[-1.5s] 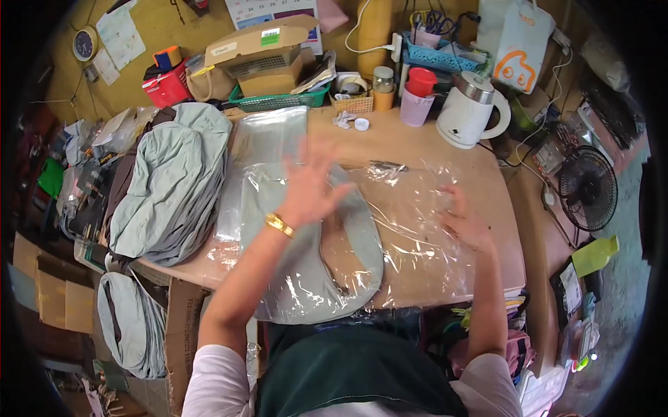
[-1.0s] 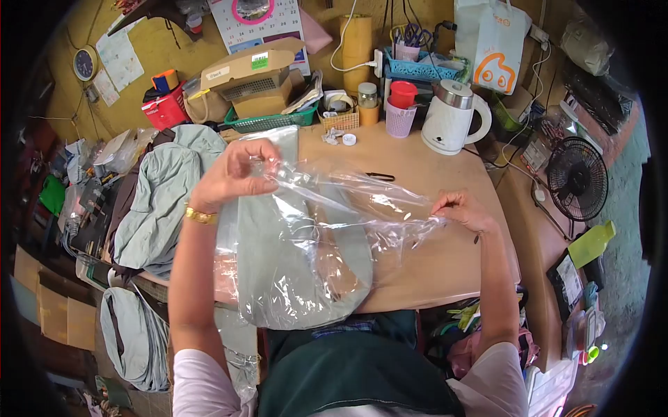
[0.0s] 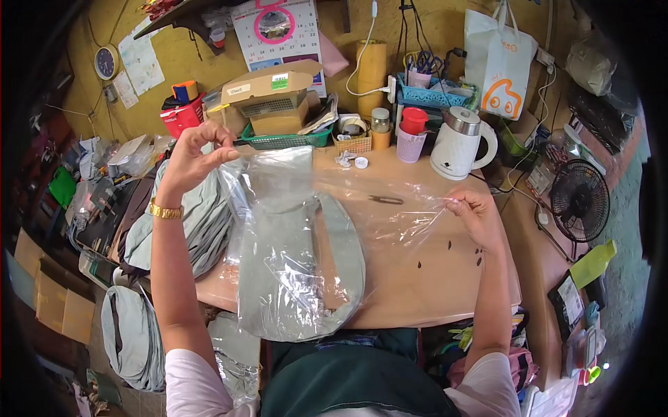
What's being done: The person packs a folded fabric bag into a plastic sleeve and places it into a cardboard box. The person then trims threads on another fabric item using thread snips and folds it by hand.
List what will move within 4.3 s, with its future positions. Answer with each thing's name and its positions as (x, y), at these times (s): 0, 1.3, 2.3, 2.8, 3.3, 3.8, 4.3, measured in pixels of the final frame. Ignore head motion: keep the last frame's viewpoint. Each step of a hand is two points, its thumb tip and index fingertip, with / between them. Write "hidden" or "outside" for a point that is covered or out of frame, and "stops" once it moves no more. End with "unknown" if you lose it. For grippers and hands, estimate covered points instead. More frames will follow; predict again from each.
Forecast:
clear plastic sleeve: (324, 224) (332, 268) (332, 287) (337, 251) (301, 258) (299, 247) (301, 254)
folded pale green fabric bag: (289, 266) (276, 250) stops
left hand: (238, 156)/(225, 154) (339, 236)/(357, 197) (346, 242)/(357, 234) (349, 264)/(342, 263) (359, 258)/(349, 238) (338, 249)/(339, 246) (350, 263)/(351, 256)
right hand: (445, 208)/(443, 208) (380, 207)/(386, 207) (369, 205)/(341, 209) (383, 211)/(386, 193) (339, 245)/(336, 245) (356, 252)/(355, 247) (359, 251)/(366, 247)

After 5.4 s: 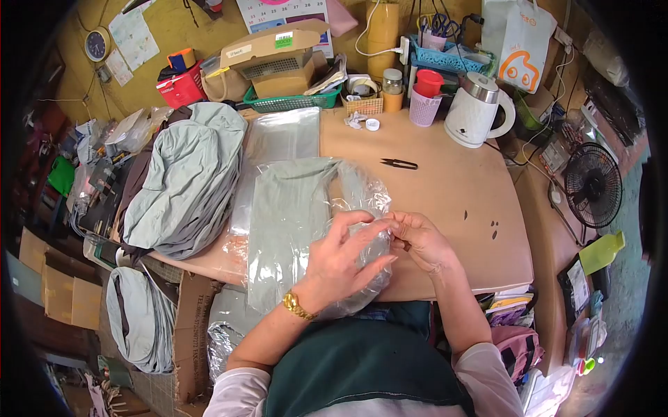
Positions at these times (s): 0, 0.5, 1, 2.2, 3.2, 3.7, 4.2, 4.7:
clear plastic sleeve: (318, 224) (323, 212) (348, 143) (346, 232) (348, 231) (348, 225) (366, 227) (363, 228)
folded pale green fabric bag: (292, 227) (292, 227) (358, 190) (423, 217) (416, 217) (418, 222) (428, 225) (422, 221)
left hand: (375, 249)/(384, 225) (365, 234)/(357, 229) (260, 10)/outside (300, 193)/(300, 192) (286, 251)/(285, 250) (253, 258)/(243, 253) (255, 197)/(233, 189) (241, 199)/(246, 208)
right hand: (390, 222)/(384, 231) (389, 221)/(386, 226) (387, 213)/(371, 200) (424, 206)/(423, 180) (393, 180)/(399, 159) (396, 172)/(403, 156) (441, 187)/(445, 173) (434, 245)/(441, 220)

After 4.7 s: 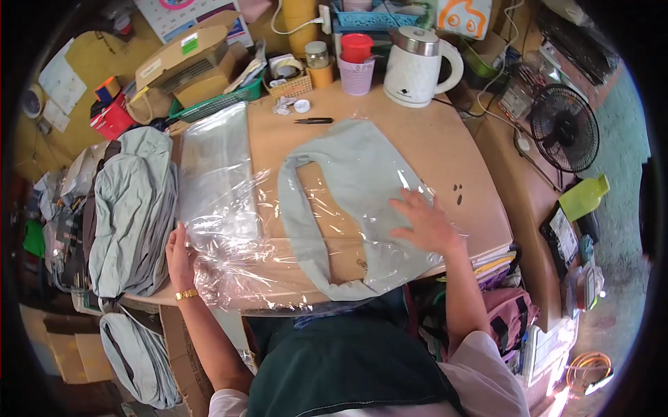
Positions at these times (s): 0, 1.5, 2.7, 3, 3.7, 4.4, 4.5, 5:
clear plastic sleeve: (308, 224) (287, 257) (223, 373) (234, 364) (216, 348) stops
folded pale green fabric bag: (371, 203) (351, 225) (222, 350) (232, 342) (217, 339) stops
black thread snips: (314, 121) (314, 121) (314, 121) (314, 121) (314, 121) (323, 143) (327, 145) (291, 224)
pale green fabric bag with brown lining pulled out: (125, 203) (125, 203) (125, 203) (125, 203) (125, 203) (121, 204) (120, 199) (244, 237)
left hand: (179, 225)/(186, 233) (218, 287)/(191, 277) (227, 395)/(208, 402) (252, 378)/(237, 381) (259, 369)/(239, 364) (124, 247)/(115, 244) (107, 242)/(112, 249) (284, 281)/(273, 252)
right hand: (388, 228)/(392, 199) (393, 166)/(388, 138) (231, 331)/(222, 328) (249, 347)/(240, 343) (246, 271)/(240, 264) (326, 150)/(330, 140) (332, 153)/(334, 145) (293, 222)/(283, 210)

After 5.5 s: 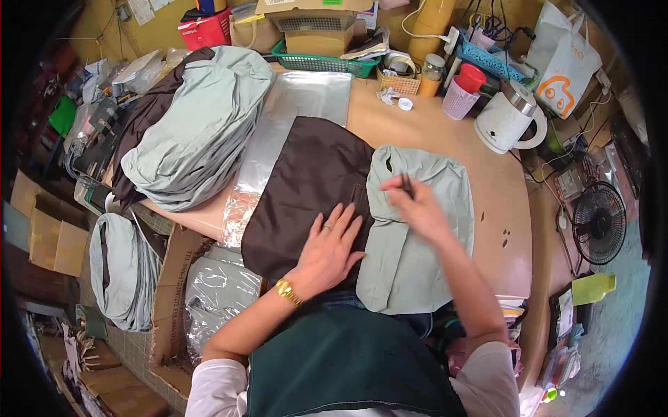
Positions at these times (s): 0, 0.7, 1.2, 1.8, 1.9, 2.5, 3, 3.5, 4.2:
black thread snips: (407, 187) (386, 201) (394, 198) (388, 204) (390, 206) (386, 201) (392, 214) (469, 248) (467, 283)
pale green fabric bag with brown lining pulled out: (365, 219) (386, 232) (389, 234) (389, 237) (389, 238) (387, 228) stops
left hand: (361, 254)/(361, 231) (362, 203)/(359, 189) (365, 203)/(363, 185) (365, 205)/(361, 187) (364, 205)/(362, 188) (293, 310)/(299, 319) (324, 350)/(318, 355) (364, 265)/(370, 250) (319, 139)/(294, 128)
right hand: (389, 195)/(385, 194) (385, 203)/(385, 199) (385, 202)/(392, 192) (377, 209)/(387, 199) (378, 209)/(389, 199) (379, 205)/(388, 195) (377, 214)/(380, 207) (457, 253)/(465, 240) (450, 286)/(448, 282)

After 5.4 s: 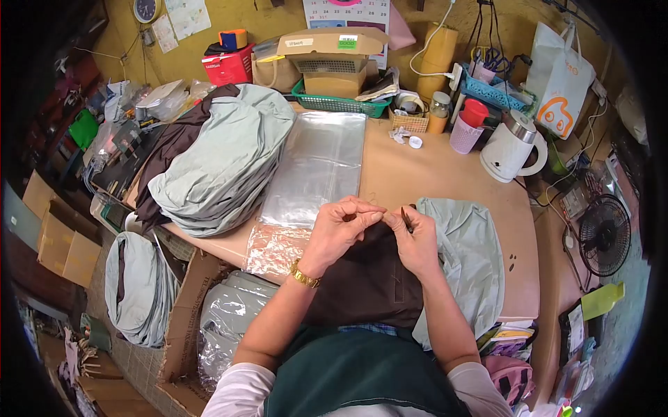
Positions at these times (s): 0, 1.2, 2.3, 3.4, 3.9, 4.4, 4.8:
black thread snips: (406, 219) (391, 219) (410, 216) (438, 209) (481, 174) hidden hidden
pale green fabric bag with brown lining pulled out: (412, 271) (414, 273) (415, 274) (419, 271) (424, 257) (431, 260) (436, 253)
left hand: (377, 214)/(380, 208) (354, 208)/(359, 214) (363, 212)/(351, 182) (252, 164)/(277, 171) (362, 236)/(355, 236) (311, 221)/(306, 232) (365, 228)/(344, 211)
right hand: (382, 218)/(388, 224) (393, 227)/(401, 210) (392, 220)/(401, 216) (423, 205)/(429, 209) (466, 166)/(461, 169) (427, 233)/(420, 212) (438, 229)/(427, 208)

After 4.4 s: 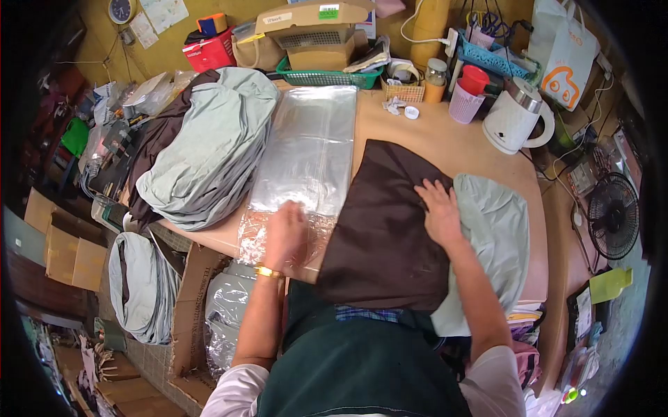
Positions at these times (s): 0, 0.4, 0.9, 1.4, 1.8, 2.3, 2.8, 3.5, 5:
black thread snips: hidden hidden hidden (400, 228) (372, 242) (411, 214) (410, 215) (366, 246) (452, 201)
pale green fabric bag with brown lining pulled out: (433, 240) (438, 233) (454, 226) (449, 223) (449, 223) (449, 223) (445, 227) (437, 227) (449, 213)
left hand: (300, 205)/(296, 217) (358, 210)/(335, 192) (366, 247)/(353, 256) (341, 239)/(338, 258) (344, 243)/(340, 262) (374, 252)/(361, 256) (346, 244)/(344, 260) (347, 245)/(346, 263) (297, 179)/(296, 189)
right hand: (428, 211)/(419, 188) (439, 206)/(427, 184) (411, 227)/(401, 204) (389, 241)/(398, 223) (375, 247)/(377, 238) (399, 215)/(412, 200) (400, 215)/(411, 200) (372, 254)/(375, 243) (447, 205)/(457, 196)

